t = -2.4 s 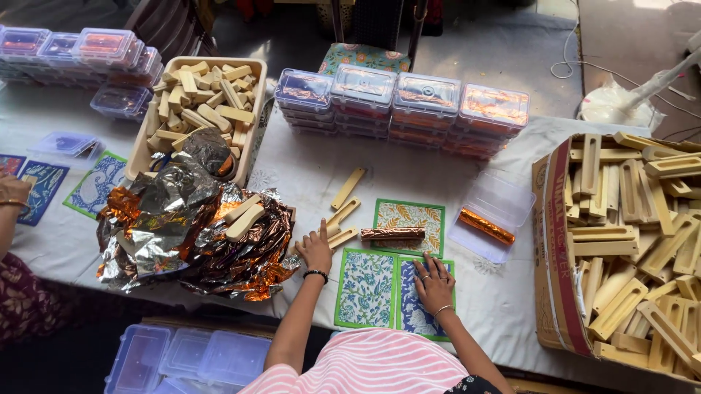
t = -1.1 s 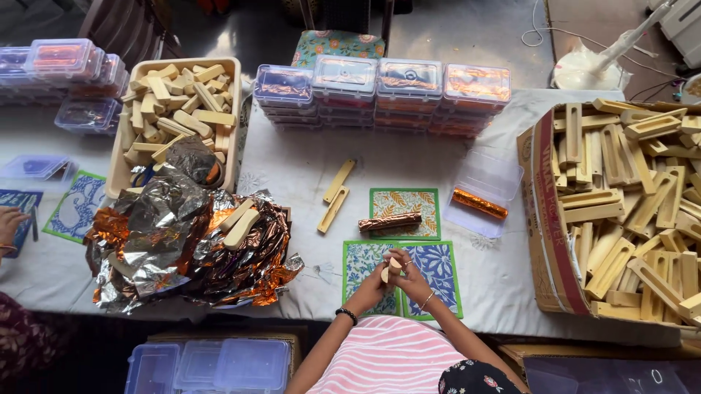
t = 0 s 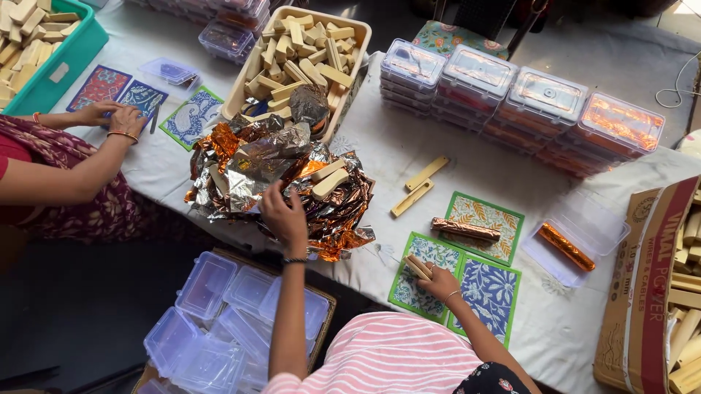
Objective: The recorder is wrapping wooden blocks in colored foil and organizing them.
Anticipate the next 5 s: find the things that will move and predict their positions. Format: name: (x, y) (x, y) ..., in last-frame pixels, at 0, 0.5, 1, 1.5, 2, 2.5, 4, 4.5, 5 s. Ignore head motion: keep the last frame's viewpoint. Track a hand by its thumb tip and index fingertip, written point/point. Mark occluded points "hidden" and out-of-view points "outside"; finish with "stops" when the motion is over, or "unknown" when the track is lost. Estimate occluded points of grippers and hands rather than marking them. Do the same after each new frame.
pair of slotted wooden blocks: (418, 268) (418, 270) (417, 268) (420, 277) (464, 274) (480, 288) (472, 301) (473, 305) (472, 307)
small orange and silver foil piece: (309, 108) (309, 108) (309, 108) (345, 124) (426, 250) (435, 258) (296, 109) (296, 112) (299, 119)
left hand: (293, 189)/(278, 182) (272, 171)/(271, 174) (331, 152)/(331, 136) (371, 164)/(376, 153) (431, 294)/(439, 291) (411, 268)/(394, 239) (336, 133)/(312, 128) (273, 144)/(270, 136) (310, 141)/(297, 139)
right hand: (417, 282)/(423, 272) (416, 283)/(422, 271) (415, 282)/(421, 270) (418, 290)/(423, 274) (454, 275)/(453, 267) (467, 284)/(463, 272) (457, 296)/(456, 287) (460, 299)/(462, 293) (459, 300)/(461, 294)

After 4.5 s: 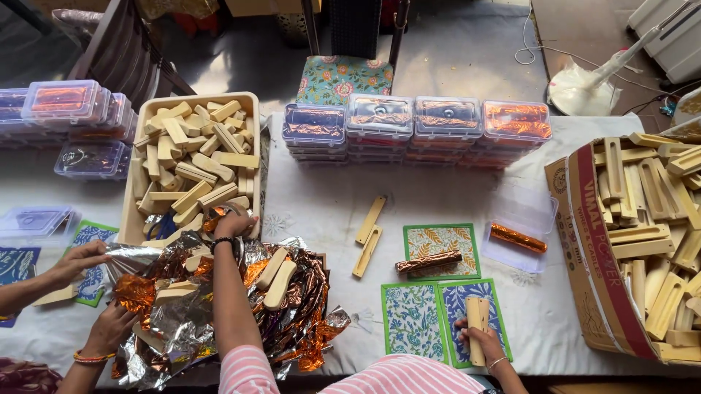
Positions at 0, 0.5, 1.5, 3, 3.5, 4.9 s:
pair of slotted wooden blocks: (478, 328) (478, 331) (470, 330) (492, 312) (463, 310) (406, 314)
small orange and silver foil piece: (222, 212) (227, 214) (242, 217) stops
medium orange and silver foil sheet: hidden hidden (440, 347) (432, 306) (436, 306) (396, 334)
left hand: (210, 258)/(202, 248) (247, 230)/(232, 233) (447, 339)/(447, 333) (409, 318)/(407, 306) (431, 341)/(439, 334) (401, 348)/(386, 330)
right hand: (464, 328)/(462, 319) (464, 330)/(462, 321) (456, 353)/(445, 315) (474, 311)/(480, 308) (448, 317)/(456, 308) (402, 327)/(398, 316)

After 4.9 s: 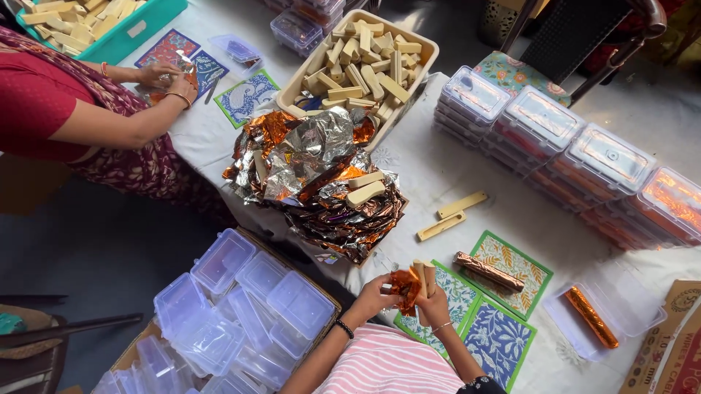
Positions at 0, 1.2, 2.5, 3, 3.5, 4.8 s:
pair of slotted wooden blocks: (424, 287) (420, 294) (467, 231) (436, 214) (435, 215) (429, 186)
medium orange and silver foil sheet: (404, 290) (210, 223) hidden hidden (202, 273) (192, 257)
empty translucent purple plastic box: (223, 260) (223, 260) (223, 260) (223, 260) (216, 241) (218, 245)
left hand: (402, 297)/(401, 277) (217, 238)/(209, 250) unknown
right hand: (413, 293)/(415, 284) (404, 294)/(408, 283) (455, 240)/(464, 229) (451, 225)/(442, 213) (451, 226)/(442, 214) (427, 196)/(428, 187)

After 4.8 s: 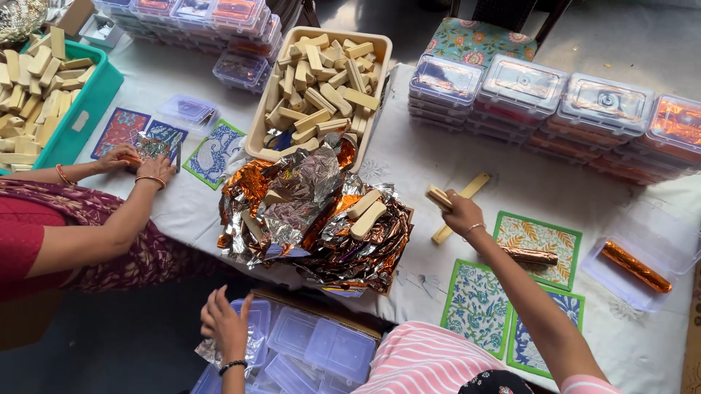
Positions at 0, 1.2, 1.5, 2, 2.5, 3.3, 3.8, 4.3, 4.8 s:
pair of slotted wooden blocks: (440, 199) (390, 209) (462, 257) (569, 321) (613, 319) (557, 337) (565, 344) (518, 322) (513, 334)
large orange and silver foil sheet: hidden (354, 192) (404, 238) (500, 293) (511, 315) (503, 323) (522, 320) (514, 310) (521, 310)
left hand: (253, 299)/(228, 287) (347, 208)/(347, 205) (434, 272)/(446, 268) (493, 328)/(507, 318) (503, 361)/(522, 356) (497, 337)/(502, 332) (540, 335)/(547, 319) (507, 269)/(538, 259) (488, 339)/(476, 308)
right hand: (442, 210)/(439, 200) (372, 220)/(375, 209) (447, 252)/(446, 242) (547, 314)/(558, 311) (585, 313)/(590, 299) (550, 333)/(549, 319) (551, 343)/(546, 332) (520, 348)/(520, 330) (518, 355)/(505, 337)

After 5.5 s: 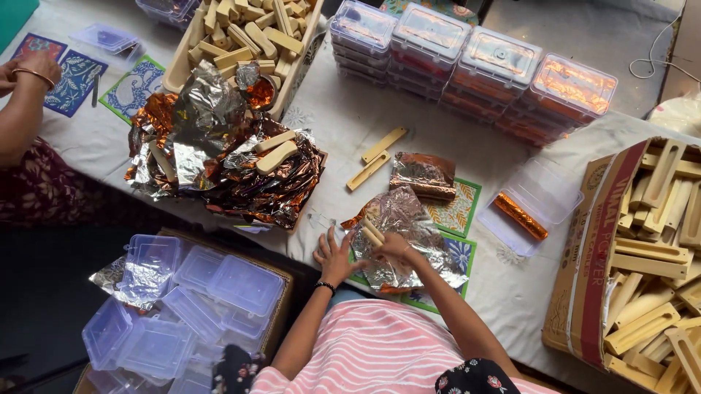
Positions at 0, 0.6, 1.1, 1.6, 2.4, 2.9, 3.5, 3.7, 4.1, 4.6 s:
pair of slotted wooden blocks: (373, 233) (354, 222) (354, 226) (342, 210) (345, 205) (343, 215) (441, 247) (460, 251) (462, 253) (446, 251)
large orange and silver foil sheet: (403, 239) (404, 211) (397, 218) (400, 202) (380, 208) (375, 219) (444, 258) (467, 268) (450, 263) (448, 264)
left hand: (367, 263)/(351, 229) (356, 250)/(339, 218) (359, 248)/(334, 214) (366, 250)/(325, 213) (355, 249)/(326, 214) (341, 247)/(328, 216) (400, 259)/(386, 231) (428, 275)/(427, 242) (404, 246)/(410, 236) (443, 251)/(449, 251)
right hand: (371, 254)/(373, 246) (356, 239)/(365, 221) (357, 241)/(367, 230) (349, 223)/(354, 214) (345, 218)/(356, 213) (348, 229)/(352, 217) (436, 247)/(431, 239) (459, 250)/(457, 240) (459, 253)/(453, 248) (447, 252)/(443, 248)

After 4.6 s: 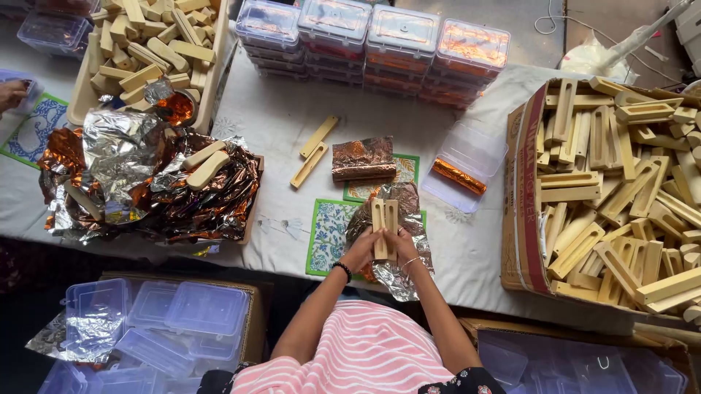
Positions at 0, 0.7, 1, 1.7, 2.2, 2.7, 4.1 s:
pair of slotted wooden blocks: (384, 228) (385, 223) (394, 224) (388, 230) (376, 231) (378, 231) (363, 227)
large orange and silver foil sheet: (389, 239) (383, 226) (388, 225) (382, 229) (363, 217) (370, 232) (369, 206)
left hand: (380, 227)/(387, 227) (378, 236)/(378, 224) (379, 242)/(376, 233) (375, 241)/(379, 226) (373, 242)/(376, 225) (364, 240)/(373, 225) (328, 230)/(343, 192)
right hand: (385, 228)/(383, 226) (386, 236)/(387, 221) (388, 238)/(390, 225) (385, 239)/(387, 230) (379, 239)/(382, 224) (372, 238)/(374, 222) (370, 228)/(370, 223)

